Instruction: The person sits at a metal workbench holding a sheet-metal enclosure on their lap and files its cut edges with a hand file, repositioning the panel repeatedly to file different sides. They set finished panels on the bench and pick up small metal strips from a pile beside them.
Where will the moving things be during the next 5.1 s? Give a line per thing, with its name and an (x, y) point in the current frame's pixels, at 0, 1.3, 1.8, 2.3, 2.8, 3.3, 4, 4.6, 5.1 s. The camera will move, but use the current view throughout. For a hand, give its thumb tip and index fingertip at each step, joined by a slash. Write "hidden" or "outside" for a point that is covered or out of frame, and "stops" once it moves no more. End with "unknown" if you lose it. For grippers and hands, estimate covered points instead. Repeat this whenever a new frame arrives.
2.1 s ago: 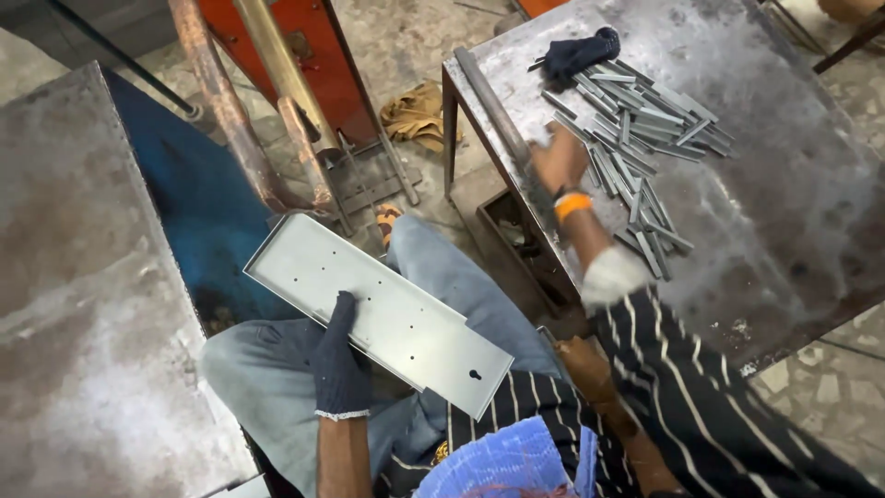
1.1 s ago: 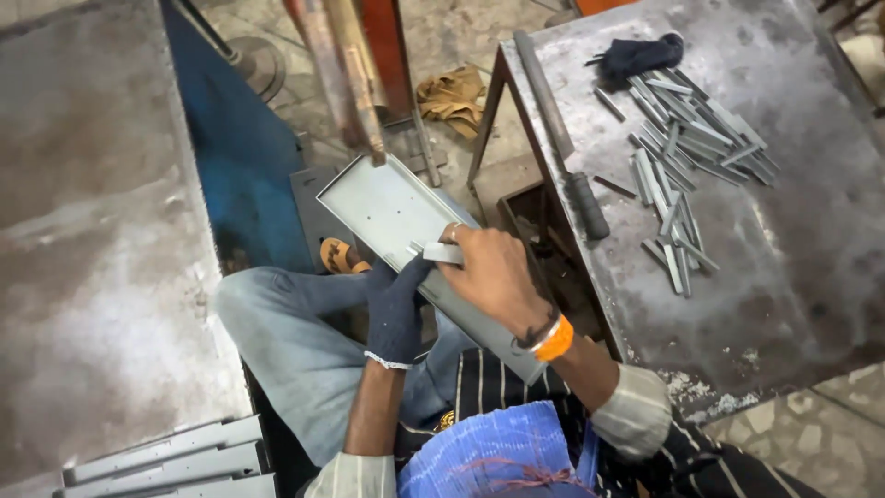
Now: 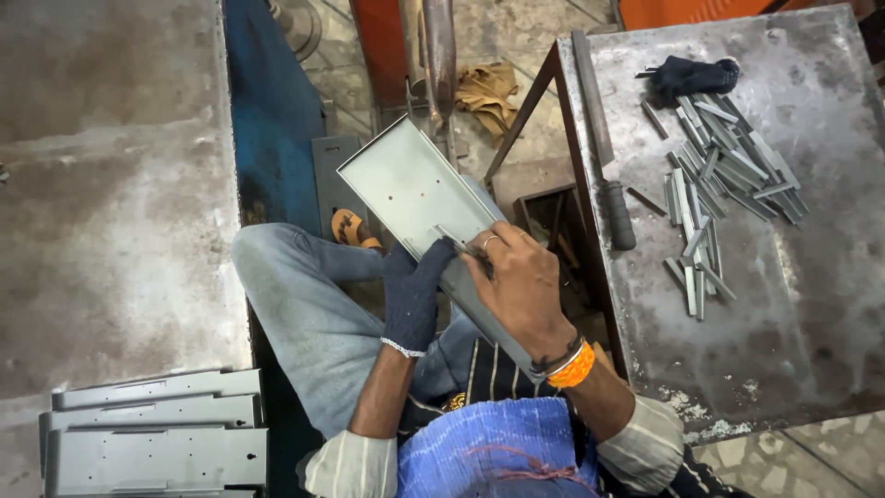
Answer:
grey sheet-metal panel with keyhole: (445, 249) (397, 218) (405, 194) (410, 182) (414, 190) (416, 195) (366, 118) (363, 119) (324, 186)
small flat metal spacer plate: hidden (485, 208) (486, 197) (491, 186) (486, 184) (492, 179) hidden hidden hidden
narrow metal channel strip: (451, 238) (463, 169) (463, 152) (468, 148) (468, 149) (473, 137) (455, 137) (455, 137) (416, 156)
left hand: (445, 246)/(447, 239) (416, 219)/(406, 196) (418, 204)/(408, 180) (421, 194)/(411, 168) (420, 190)/(410, 166) (421, 181)/(415, 154) (381, 108)/(384, 92) (392, 119)/(389, 93) (356, 178)/(352, 157)
right hand: (464, 256)/(475, 249) (469, 200)/(474, 158) (469, 189)/(478, 163) (469, 178)/(480, 159) (465, 173)/(481, 170) (474, 169)/(490, 178) (459, 162)/(477, 161) (462, 175)/(479, 185) (424, 221)/(431, 179)

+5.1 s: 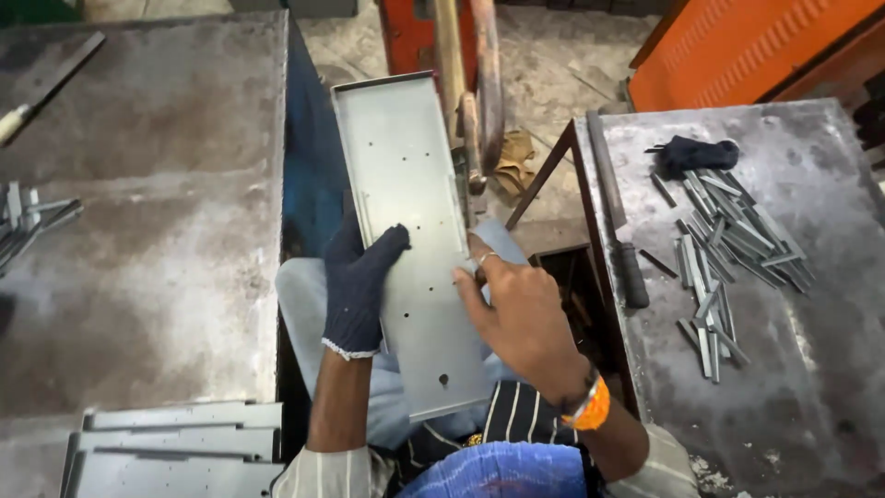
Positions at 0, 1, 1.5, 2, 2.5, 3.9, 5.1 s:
grey sheet-metal panel with keyhole: (412, 246) outside (193, 457) hidden hidden hidden hidden
long hand file with black handle: (615, 210) (615, 210) (615, 210) (631, 214) (600, 212) (509, 279) (524, 267)
small flat metal spacer plate: hidden hidden (509, 264) (635, 260) (635, 266) (534, 335) (555, 311)
left hand: (403, 230)/(400, 211) (152, 484)/outside (494, 283)/(492, 268) (506, 268)/(509, 256) (467, 154)/(466, 140) (501, 132)/(521, 127) (504, 120)/(522, 111)
right hand: (463, 274)/(471, 236) (341, 381)/(364, 378) (509, 284)/(507, 272) (612, 271)/(649, 260) (601, 270)/(592, 260) (512, 331)/(505, 326) (527, 295)/(515, 335)

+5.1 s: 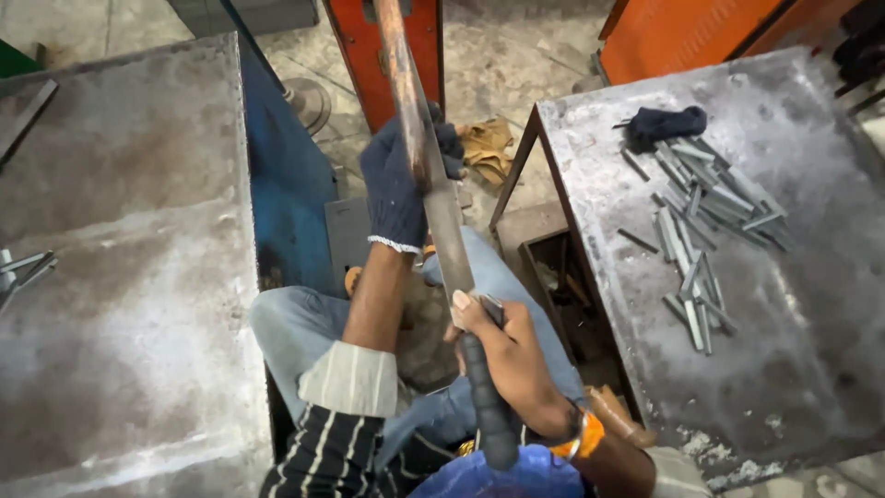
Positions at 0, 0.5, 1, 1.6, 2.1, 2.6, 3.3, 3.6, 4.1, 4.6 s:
grey sheet-metal panel with keyhole: hidden hidden (119, 356) (119, 356) (119, 356) (119, 356) (207, 332) (227, 364) (204, 367) (355, 321)
long hand file with black handle: (454, 270) (445, 263) (447, 201) (601, 252) (594, 209) stops
small flat metal spacer plate: (491, 310) (483, 311) (493, 242) (576, 235) (617, 232) (366, 339) (366, 354) (369, 351) (391, 321) (507, 283)
left hand: (415, 124)/(433, 111) (409, 124)/(431, 113) (354, 95)/(368, 96) (500, 264)/(507, 257) (457, 259)/(462, 250) (273, 303)/(279, 302) (245, 309)/(171, 281) (252, 339)/(175, 342) (196, 343)/(175, 353) (327, 303)/(323, 286)
right hand: (459, 298)/(456, 340) (451, 299)/(444, 339) (463, 237)/(449, 270) (604, 287)/(618, 286) (592, 241)/(614, 234) (358, 345)/(357, 336) (355, 363)/(355, 353) (356, 357)/(360, 350) (377, 331)/(381, 325) (491, 285)/(494, 286)

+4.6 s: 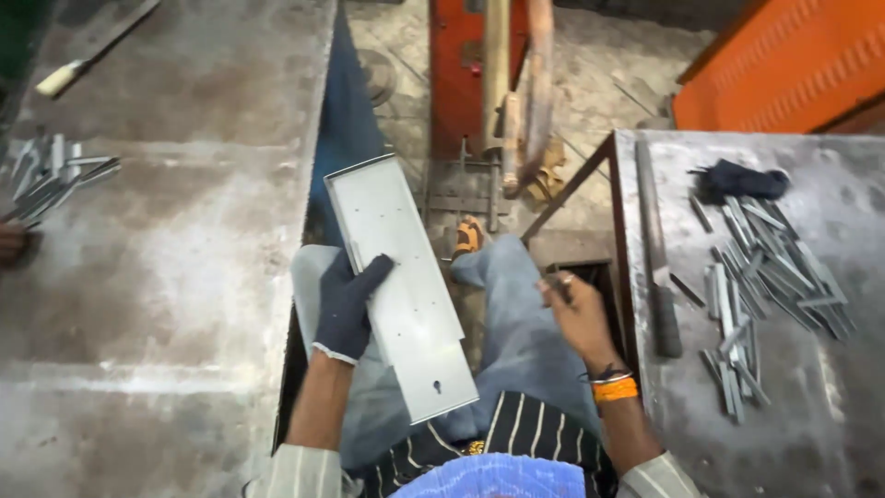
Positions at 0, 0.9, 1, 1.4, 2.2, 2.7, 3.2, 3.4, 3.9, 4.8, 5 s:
grey sheet-metal panel with keyhole: (400, 288) (555, 296) (562, 297) (569, 293) (552, 296) (512, 293) (492, 270) (493, 263) (492, 257) (496, 264) (496, 274)
small flat metal spacer plate: (557, 288) (596, 296) (601, 298) (623, 302) (595, 296) (573, 292) (558, 277) (556, 268) (557, 260) (552, 242) (549, 248)
narrow metal channel strip: (687, 289) (682, 263) (684, 266) (656, 272) (560, 290) (555, 261) (540, 234) (540, 221) (540, 213) (541, 207) (540, 215)
left hand: (385, 262)/(382, 246) (559, 271)/(556, 255) (565, 272)/(563, 257) (573, 279)/(573, 274) (540, 295)/(543, 289) (505, 295)/(502, 278) (495, 274)/(485, 256) (495, 266)/(485, 245) (495, 260)/(483, 240) (492, 240)/(489, 219) (493, 242)/(491, 224)
right hand: (541, 286)/(542, 287) (683, 278)/(701, 271) (690, 275)/(698, 271) (599, 297)/(610, 297) (559, 305)/(562, 289) (560, 285)/(564, 257) (544, 265)/(552, 224) (541, 257)/(550, 221) (541, 250)/(553, 216) (536, 233)/(551, 248) (534, 238)/(553, 258)

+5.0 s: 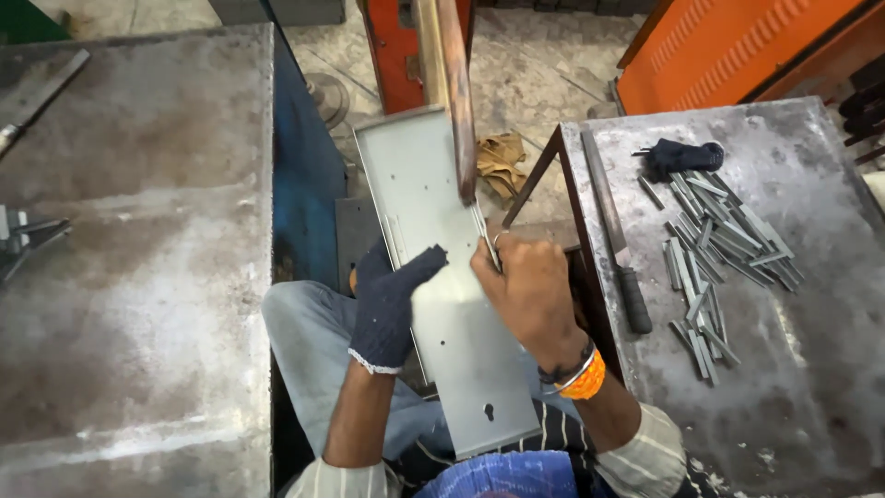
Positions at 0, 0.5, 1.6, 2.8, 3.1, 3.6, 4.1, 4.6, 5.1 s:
grey sheet-metal panel with keyhole: (445, 284) (433, 221) (436, 227) outside stops
grey sheet-metal panel with keyhole: hidden (88, 344) (88, 344) (88, 344) (142, 324) (207, 335) (217, 338) (421, 302) (526, 296)
small flat metal spacer plate: (492, 252) hidden hidden (308, 422) (318, 396) (320, 384) (352, 339) (489, 279) hidden
narrow metal channel strip: (478, 221) (478, 202) (469, 212) hidden hidden hidden hidden hidden hidden
left hand: (437, 254)/(434, 236) (421, 193)/(424, 176) (408, 213)/(414, 198) (207, 350)/(155, 350) (254, 284)/(212, 269) (253, 331)/(175, 324) (245, 330)/(197, 338) (395, 293)/(388, 275) (480, 264)/(480, 258)
right hand: (476, 244)/(498, 261) (482, 239)/(489, 217) (468, 269)/(493, 280) (313, 430)/(336, 430) (326, 405)/(347, 408) (326, 393)/(345, 397) (353, 344)/(352, 342) (491, 280)/(484, 274) (675, 268)/(693, 268)

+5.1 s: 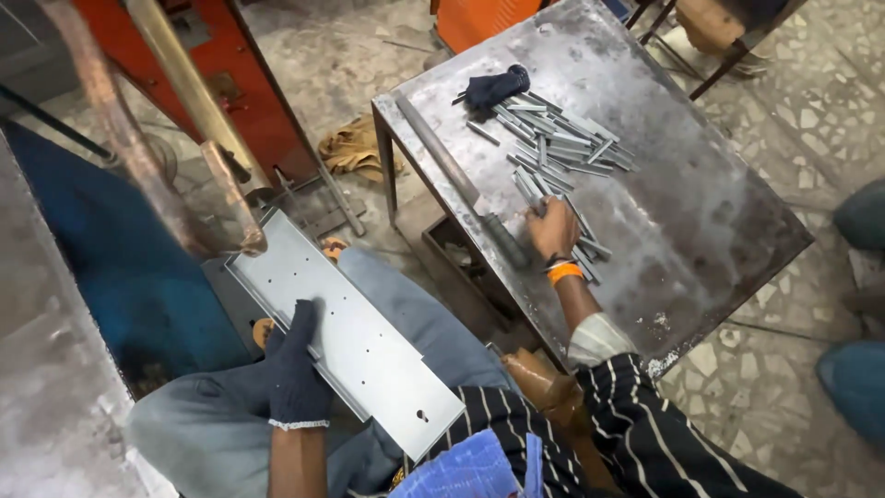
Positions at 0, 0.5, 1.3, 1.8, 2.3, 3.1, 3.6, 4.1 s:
grey sheet-metal panel with keyhole: (343, 332) (349, 341) (346, 346) (321, 338) (280, 369) (278, 365) (229, 404) (176, 411)
small flat metal spacer plate: hidden hidden hidden (360, 314) (338, 330) (327, 329) (320, 329) (307, 335)
narrow metal channel strip: hidden hidden (525, 207) (332, 312) (301, 332) (301, 335) (288, 315) (266, 304)
left hand: (304, 308)/(307, 297) (310, 322)/(311, 311) (304, 328)/(302, 313) (332, 335)/(330, 311) (304, 334)/(312, 320) (304, 340)/(308, 325) (273, 367)/(273, 350) (254, 361)/(233, 339)
right hand: (525, 211)/(541, 204) (517, 222)/(527, 213) (522, 212)/(532, 206) (347, 328)/(360, 313) (319, 348)/(334, 319) (324, 352)/(306, 330) (309, 335)/(306, 305) (287, 332)/(275, 294)

